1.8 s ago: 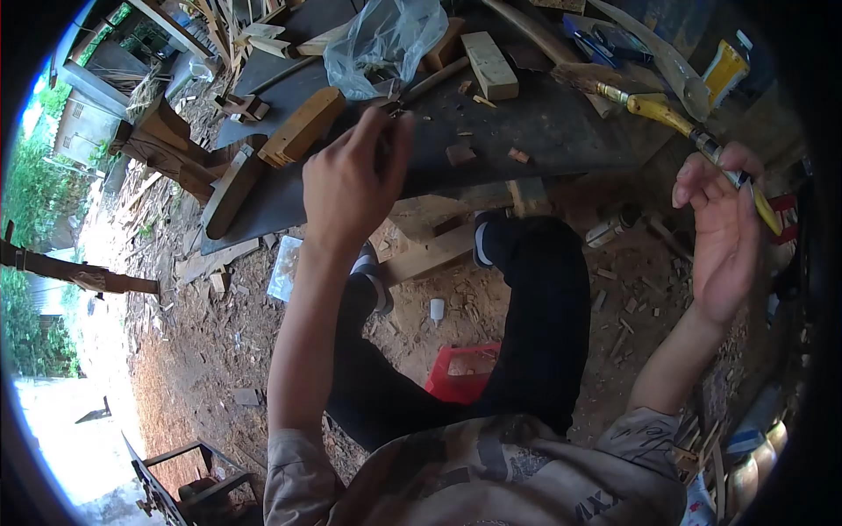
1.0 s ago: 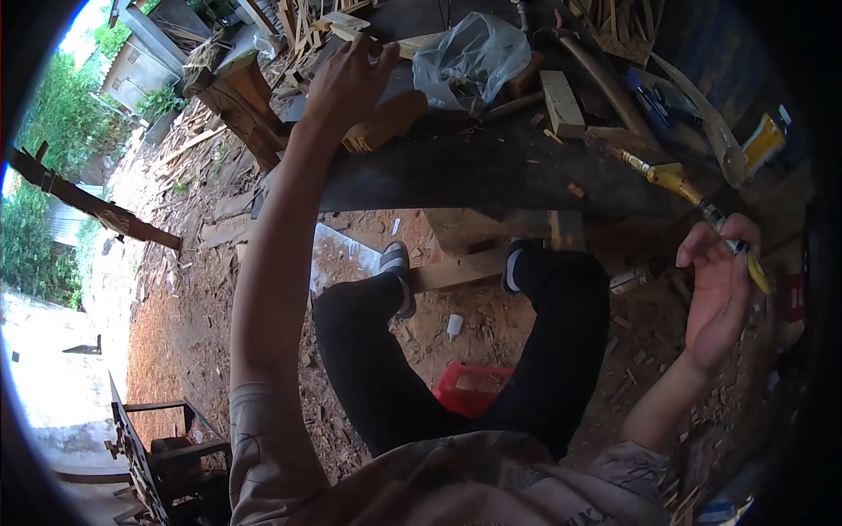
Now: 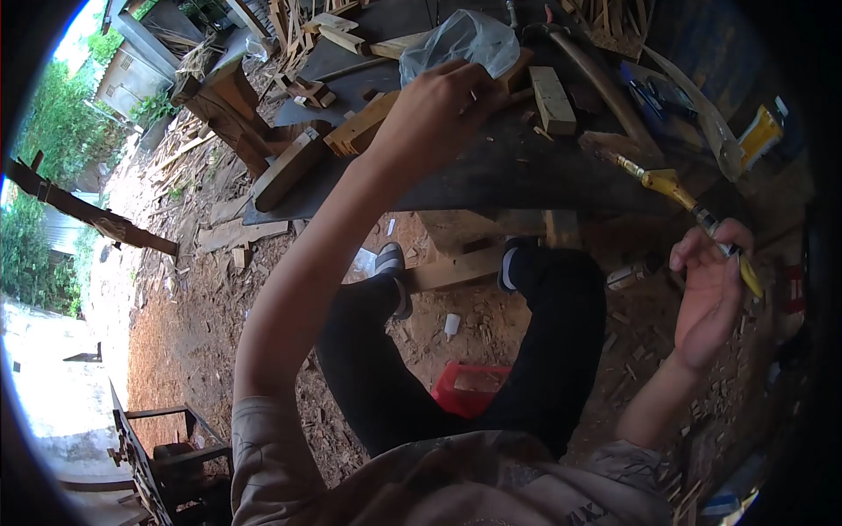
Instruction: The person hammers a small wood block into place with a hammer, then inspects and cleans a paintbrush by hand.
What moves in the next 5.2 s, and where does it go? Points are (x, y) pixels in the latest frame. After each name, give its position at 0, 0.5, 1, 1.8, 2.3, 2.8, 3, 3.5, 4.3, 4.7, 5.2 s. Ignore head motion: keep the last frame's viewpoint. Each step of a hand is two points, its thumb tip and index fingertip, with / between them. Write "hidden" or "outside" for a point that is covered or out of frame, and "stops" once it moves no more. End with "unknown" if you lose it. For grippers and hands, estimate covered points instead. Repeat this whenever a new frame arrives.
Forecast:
yellow-handled paintbrush: (676, 192) (677, 203) (678, 208) (551, 125) (555, 155) (529, 136) (533, 159) (613, 102) (470, 142) (419, 122) (356, 179)
left hand: (507, 105)/(493, 92) (529, 111)/(522, 104) (493, 130)/(493, 115) (459, 211)/(464, 168) (408, 185)/(410, 163) (404, 176)/(408, 160) (395, 179)/(400, 163) (386, 196)/(391, 181) (349, 198)/(350, 187) (345, 214)/(344, 203) (343, 213)/(341, 203)
right hand: (739, 261)/(718, 227) (739, 272)/(716, 237) (755, 280)/(724, 227) (615, 157)/(588, 128) (611, 175)/(594, 162) (561, 152)/(555, 140) (587, 181)/(575, 165) (684, 40)/(647, 35) (456, 15)/(466, 66) outside/(387, 17) (327, 78)/(345, 114)

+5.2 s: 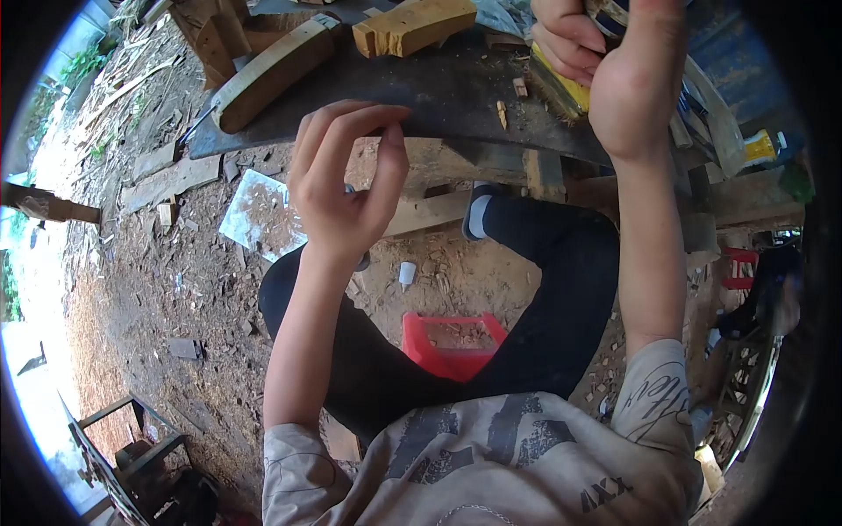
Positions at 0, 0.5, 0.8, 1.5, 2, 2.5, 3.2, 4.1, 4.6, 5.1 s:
yellow-handled paintbrush: (566, 79) (549, 107) (555, 23) (475, 99) (540, 86) (523, 228) (399, 264) (404, 107) (564, 145) (507, 111)
left hand: (388, 133)/(394, 116) (394, 111)/(398, 97) (372, 115)/(376, 101) (359, 123)/(358, 108) (348, 126)/(347, 112) (330, 130)/(329, 116) (274, 145)/(277, 133) (312, 139)/(312, 126) (322, 143)/(322, 129) (335, 145)/(338, 127)

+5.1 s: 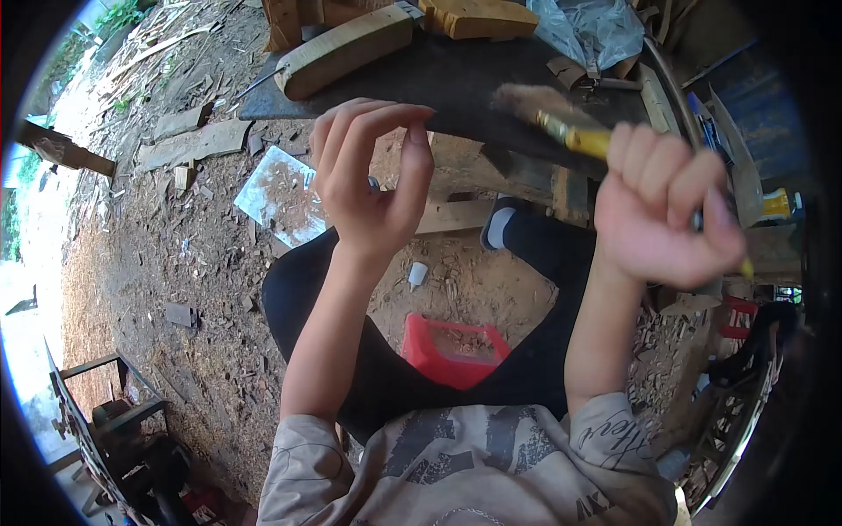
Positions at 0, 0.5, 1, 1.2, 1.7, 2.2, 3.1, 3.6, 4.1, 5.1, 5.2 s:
yellow-handled paintbrush: (592, 142) (684, 183) (619, 74) (617, 90) (663, 170) (623, 171) (683, 163) (627, 199) (676, 232) (508, 291) (546, 279)
left hand: (411, 134)/(420, 118) (427, 140)/(438, 122) (431, 138)/(442, 121) (430, 138)/(440, 120) (428, 140)/(442, 125) (425, 137)/(435, 121) (433, 140)/(443, 125) (435, 141)/(446, 126) (418, 145)/(425, 130) (402, 141)/(411, 126) (406, 145)/(415, 129)
right hand: (718, 211)/(681, 219) (761, 302)/(735, 279) (711, 99)/(691, 119) (711, 115)/(689, 136) (749, 288)/(717, 275) (692, 267)/(672, 259) (754, 254)/(732, 249) (672, 308)/(658, 292) (713, 393)/(701, 354) (494, 369)/(513, 356) (530, 397)/(545, 369)

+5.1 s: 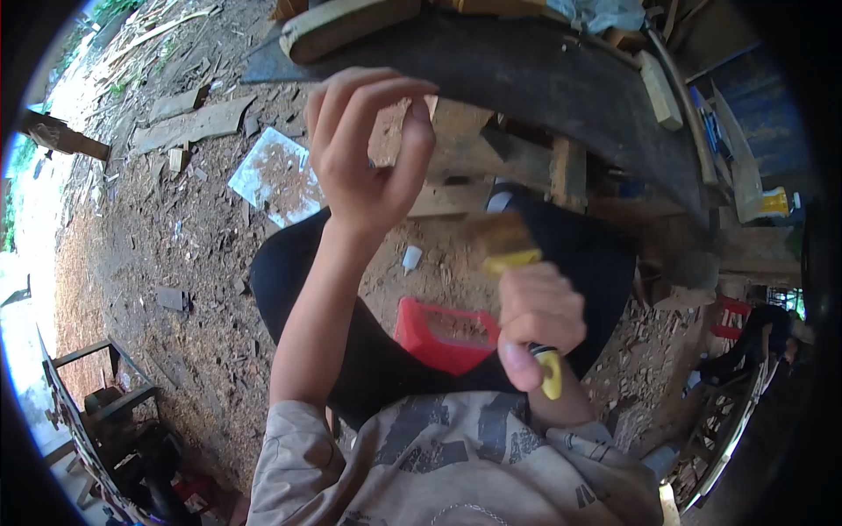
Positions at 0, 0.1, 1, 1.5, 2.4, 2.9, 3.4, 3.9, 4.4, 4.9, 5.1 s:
yellow-handled paintbrush: (513, 262) (555, 245) (667, 248) (683, 204) (723, 206) (791, 171) (745, 162) (743, 155) (744, 153) (741, 150) (740, 147)
left hand: (409, 102)/(419, 86) (413, 106)/(423, 89) (504, 183)/(525, 110) (505, 59)/(583, 137) (507, 71)/(607, 120) unknown
right hand: (498, 343)/(517, 330) (540, 370)/(553, 341) (750, 390)/(702, 364) (736, 306)/(702, 302) (768, 323)/(731, 320) unknown

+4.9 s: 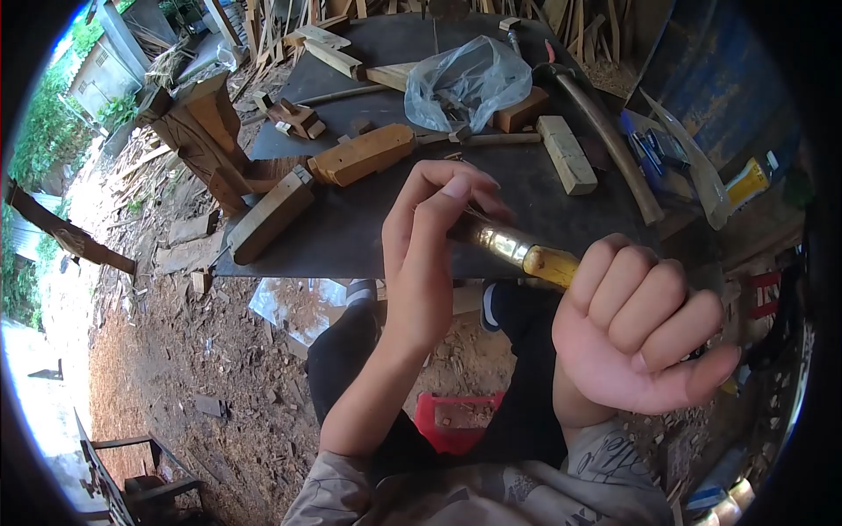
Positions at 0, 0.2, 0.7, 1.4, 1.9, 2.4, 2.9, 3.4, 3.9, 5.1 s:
yellow-handled paintbrush: (547, 264) (546, 262) (482, 240) (435, 235) (433, 239) (429, 249) (422, 260) (412, 267) (401, 274) (530, 190)
left hand: (453, 184)/(485, 185) (450, 184)/(482, 184) (337, 171)/(373, 160) (293, 180)/(324, 168) (291, 179)/(321, 179) (287, 181)/(320, 195) (279, 175)/(309, 201) (250, 191)/(298, 220) (234, 203)/(291, 235) (432, 160)/(445, 172)
right hand: (739, 372)/(642, 363) (737, 362)/(640, 359) (598, 287)/(522, 275) (528, 251)/(463, 238) (531, 258)/(461, 242) (526, 262)/(459, 252) (506, 278)/(449, 266) (494, 297)/(439, 273) (466, 297)/(444, 289) (618, 127)/(562, 168)

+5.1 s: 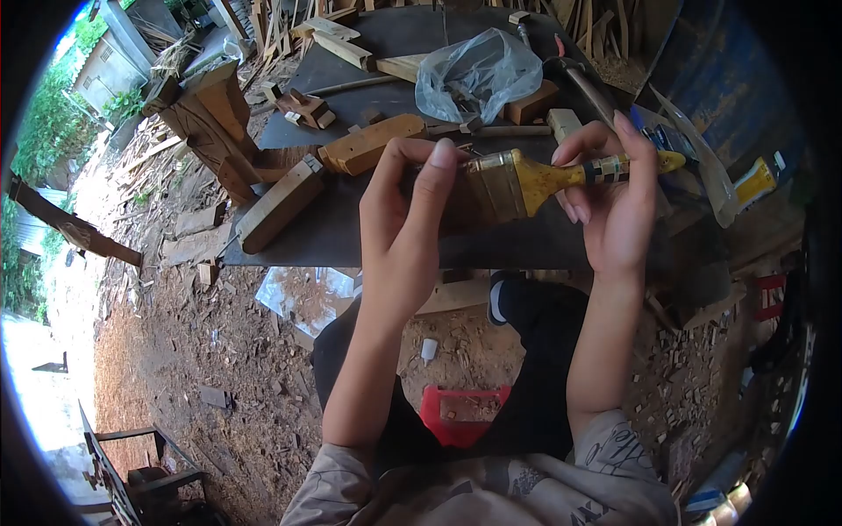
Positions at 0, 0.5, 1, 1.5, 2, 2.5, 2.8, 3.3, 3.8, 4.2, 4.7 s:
yellow-handled paintbrush: (542, 180) (553, 172) (571, 169) (565, 172) (558, 177) (553, 190) (548, 195) (554, 187) (548, 193) (539, 197) (526, 206)
left hand: (446, 148)/(458, 161) (398, 142)/(439, 138) (451, 180)/(440, 141) (460, 182)/(445, 156) (459, 173)/(448, 153) (456, 174)/(444, 165) (454, 167)/(438, 161) (444, 162)/(427, 153) (441, 161)/(426, 163) (432, 163)/(419, 164) (422, 156)/(418, 183)
right hand: (629, 120)/(574, 159) (645, 122)/(593, 153) (664, 141)/(602, 152) (664, 141)/(602, 151) (667, 145)/(599, 160) (672, 165)/(600, 176) (637, 193)/(586, 191) (656, 191)/(592, 182) (630, 204)/(586, 190) (614, 209)/(573, 197) (597, 224)/(561, 208)

